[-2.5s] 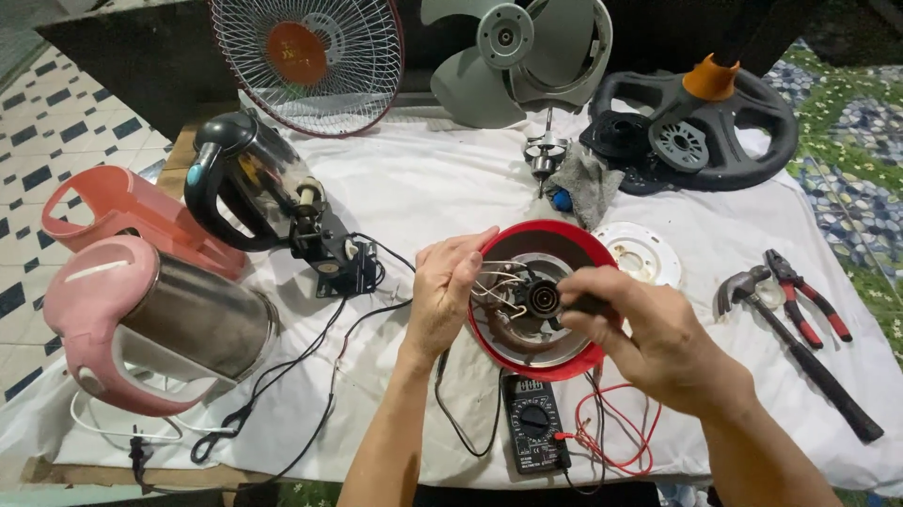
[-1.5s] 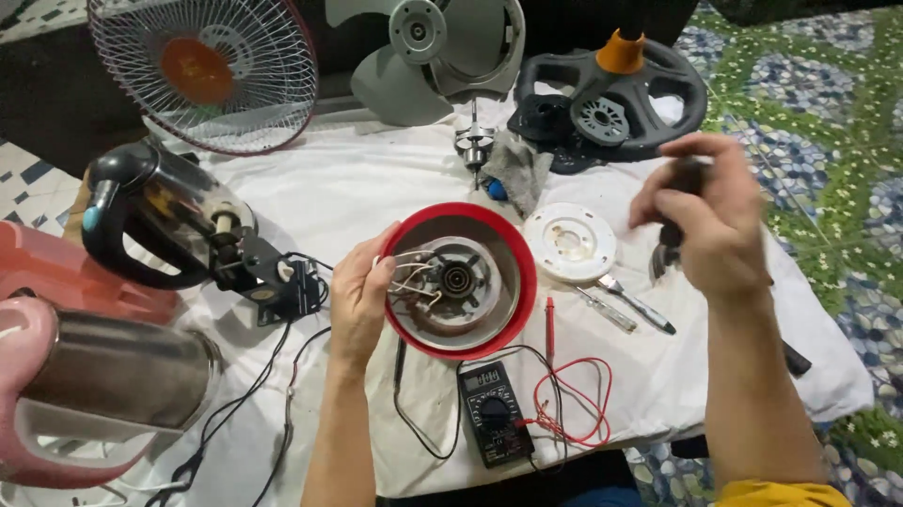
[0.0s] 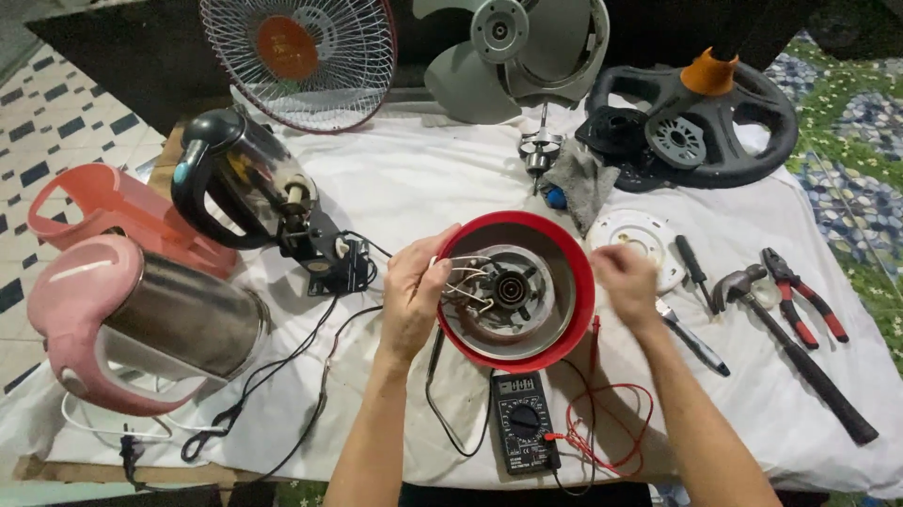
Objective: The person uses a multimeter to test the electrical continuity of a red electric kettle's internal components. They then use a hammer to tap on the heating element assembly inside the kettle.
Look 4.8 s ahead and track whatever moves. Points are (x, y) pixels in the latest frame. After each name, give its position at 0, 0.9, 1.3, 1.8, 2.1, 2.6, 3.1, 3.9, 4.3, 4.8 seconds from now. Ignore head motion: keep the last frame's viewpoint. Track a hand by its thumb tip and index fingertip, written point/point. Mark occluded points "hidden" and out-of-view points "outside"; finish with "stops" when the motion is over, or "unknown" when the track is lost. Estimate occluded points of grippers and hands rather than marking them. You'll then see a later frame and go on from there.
red electric kettle: (512, 292) (511, 297) (512, 296) (515, 294) (513, 293) (510, 291) (511, 291) (512, 288) (501, 269) (481, 260)
small paintbrush: (691, 339) (691, 339) (691, 339) (691, 339) (691, 339) (691, 339) (691, 339) (691, 339) (691, 339) (664, 320)
left hand: (447, 260)/(457, 225) (449, 267)/(457, 229) (451, 267)/(457, 228) (454, 266)/(459, 228) (451, 266)/(456, 227) (449, 266)/(455, 227) (450, 266)/(456, 227) (451, 263)/(455, 224) (437, 244)/(447, 214) (424, 241)/(433, 212)
right hand: (593, 256)/(593, 252) (546, 268)/(534, 269) (542, 271)/(532, 268) (538, 270)/(535, 269) (541, 271)/(531, 267) (539, 264)/(530, 258) (542, 268)/(531, 257) (553, 283)/(551, 275) (569, 332)/(571, 322) (665, 332)/(672, 328)

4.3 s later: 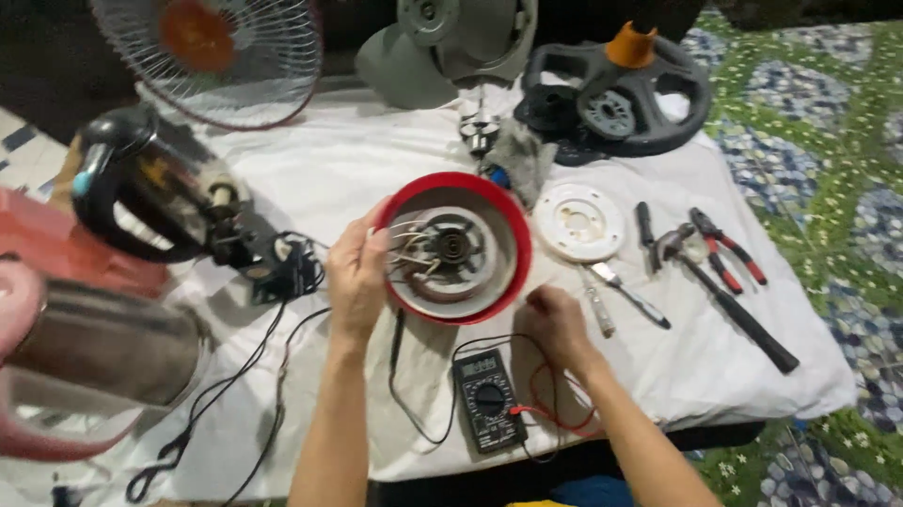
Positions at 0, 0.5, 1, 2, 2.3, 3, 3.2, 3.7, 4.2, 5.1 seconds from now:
red electric kettle: (451, 249) (432, 243) (420, 244) (428, 251) (438, 253) (452, 253) (463, 255) (466, 256) stops
round white kettle base cover: (580, 223) (580, 223) (590, 207) stops
small paintbrush: (629, 294) (611, 283) hidden hidden hidden hidden hidden hidden hidden (612, 287)
left hand: (384, 231)/(391, 199) (370, 229)/(376, 198) (359, 228)/(365, 200) (360, 230)/(370, 200) (367, 231)/(378, 201) (385, 234)/(392, 200) (396, 235)/(402, 198) (401, 241)/(402, 203) (409, 235)/(408, 200) (409, 237)/(415, 203)
right hand: (527, 306)/(528, 297) (615, 295)/(621, 291) (572, 254)/(579, 236) (531, 212)/(535, 210) (530, 218)/(533, 215) (536, 243)/(529, 226) (489, 250)/(475, 244) (491, 229)/(480, 223) (496, 234)/(491, 227) (496, 228)/(491, 225)

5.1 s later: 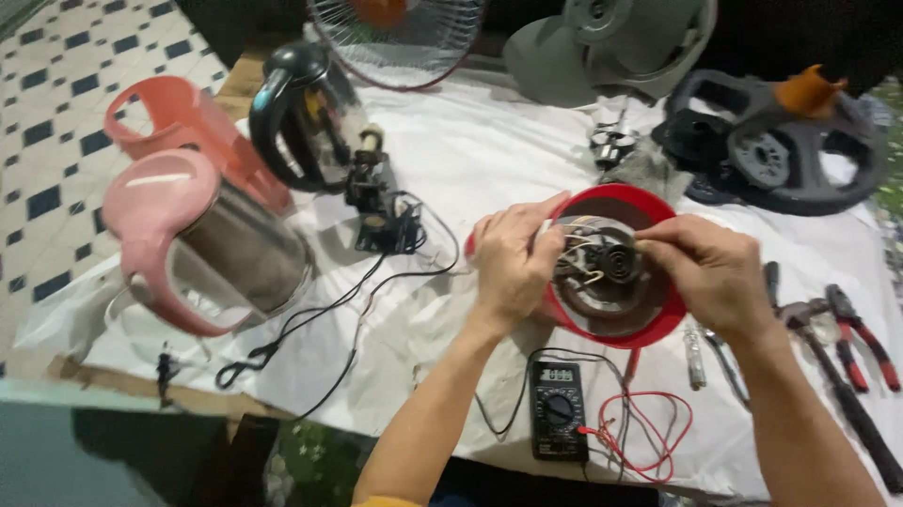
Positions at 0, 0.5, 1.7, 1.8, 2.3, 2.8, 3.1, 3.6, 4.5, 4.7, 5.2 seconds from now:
red electric kettle: (615, 265) (613, 263) (544, 262) (545, 260) (557, 258) (543, 264) (531, 266) (563, 265) (571, 263) (566, 262) (574, 266)
gray scouring cloth: (653, 172) (653, 172) (697, 154) (757, 139) (722, 211) stops
small blue and metal motor part: (622, 193) (622, 193) (622, 193) (622, 193) (629, 185) (683, 148) (615, 174) (592, 176) stops
claw hammer: (851, 401) (851, 401) (851, 401) (851, 401) (851, 401) (851, 401) (851, 401) (851, 401) (851, 401) (851, 401) (798, 396)
round white kettle base cover: (738, 252) (738, 252) (738, 252) (738, 252) (738, 252) (738, 252) (738, 252) (738, 252) (691, 246) (684, 246) (684, 246)
left hand: (558, 229)/(569, 197) (558, 228)/(568, 192) (488, 231)/(494, 202) (488, 228)/(495, 198) (504, 222)/(508, 194) (486, 227)/(492, 201) (478, 231)/(483, 205) (513, 230)/(518, 201) (522, 234)/(525, 201) (517, 234)/(519, 201) (520, 237)/(525, 205)
right hand: (642, 244)/(637, 240) (640, 246)/(637, 244) (718, 190)/(709, 167) (786, 176)/(783, 152) (623, 191)/(649, 169) (683, 144)/(685, 147) (609, 165)/(616, 165) (742, 297)/(749, 280) (673, 275)/(672, 267) (728, 302)/(739, 285) (704, 330)/(755, 321)

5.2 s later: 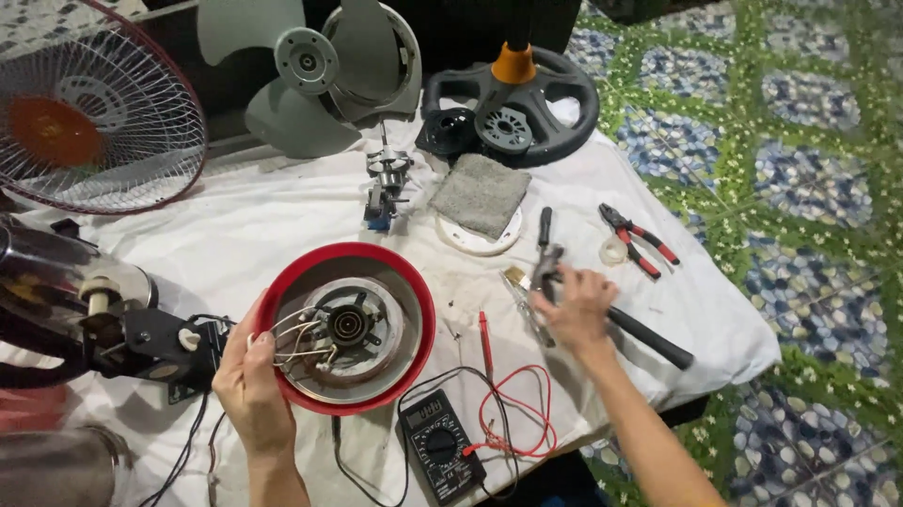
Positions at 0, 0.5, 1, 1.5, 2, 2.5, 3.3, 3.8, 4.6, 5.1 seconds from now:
claw hammer: (610, 311) (563, 303) stops
clear tester screwdriver: (536, 321) (536, 321) (536, 321) (536, 321) (536, 321) (536, 321) (536, 321) (536, 321) (536, 321) (483, 329)
right hand: (529, 292)/(559, 264) (624, 272)/(620, 265) (656, 308)/(657, 312) (527, 280)/(528, 263) (466, 323)/(462, 322) (412, 308)/(397, 304) (376, 320)/(369, 320) (501, 307)/(501, 302) (551, 321)/(558, 312) (523, 335)/(518, 320)

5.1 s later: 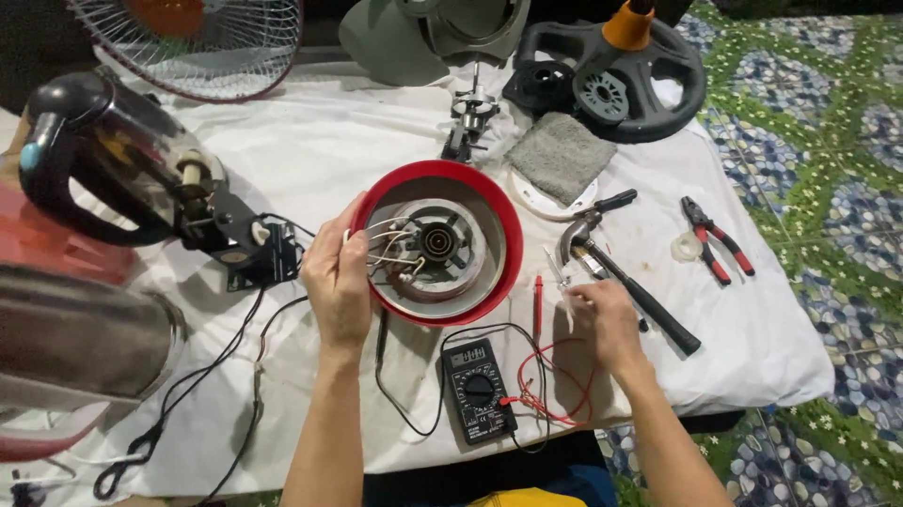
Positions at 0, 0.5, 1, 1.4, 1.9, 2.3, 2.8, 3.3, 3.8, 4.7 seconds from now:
red electric kettle: (437, 242) (442, 238) (444, 247) (449, 253) (451, 267) (454, 290) (451, 310) (460, 321) stops
black-handled screwdriver: (605, 204) (605, 204) (643, 196) (616, 221) (465, 217) (467, 225) (453, 291) (492, 341) (522, 319) (481, 320)
clear tester screwdriver: (567, 289) (566, 319) stops
left hand: (364, 235)/(369, 194) (367, 229)/(373, 189) (361, 234)/(364, 195) (364, 242)/(371, 203) (371, 255)/(382, 214) (372, 274)/(384, 230) (383, 294)/(395, 246) (394, 317)/(401, 269) (401, 323)/(406, 273) (415, 324)/(423, 274)
right hand: (573, 311)/(572, 295) (629, 226)/(638, 210) (641, 200)/(649, 189) (627, 225)/(638, 196) (476, 224)/(466, 184) (472, 229)/(458, 191) (462, 303)/(436, 282) (484, 374)/(500, 338) (532, 334)/(502, 307) (496, 334)/(466, 309)

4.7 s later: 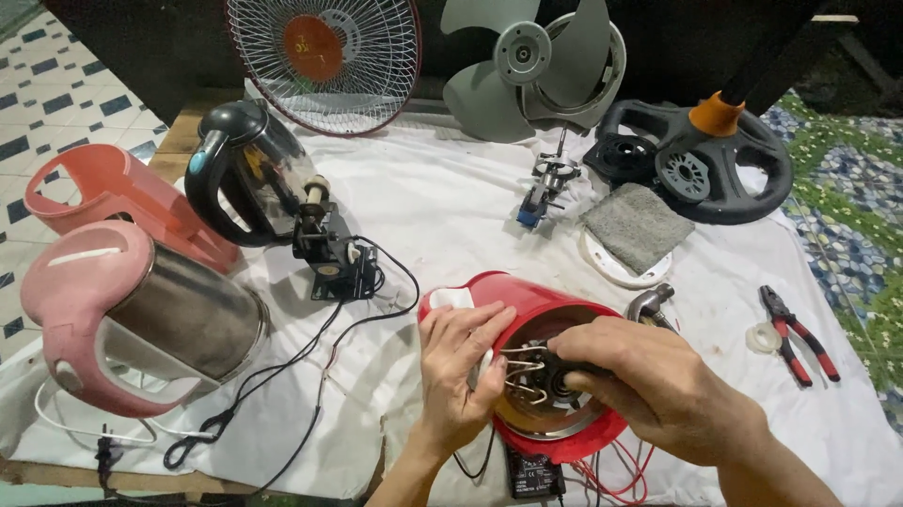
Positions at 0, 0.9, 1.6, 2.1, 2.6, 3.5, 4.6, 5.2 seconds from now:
red electric kettle: (547, 366) (551, 361) (535, 324) (531, 319) (536, 320) (537, 322) (536, 315) (536, 312)
black-handled screwdriver: (571, 365) (580, 310) (560, 274) (542, 287) (584, 288) (547, 295) (583, 316) (611, 300)
left hand: (500, 357)/(514, 313) (497, 342)/(510, 300) (467, 296)/(476, 255) (463, 290)/(472, 252) (471, 293)/(477, 253) (480, 294)/(486, 253) (470, 287)/(482, 252) (472, 285)/(478, 247)
right hand: (587, 380)/(560, 351) (555, 327)/(562, 297) (541, 285)/(542, 261) (533, 303)/(529, 271) (578, 297)/(591, 265) (547, 304)/(534, 276) (581, 332)/(589, 295) (623, 288)/(627, 273)

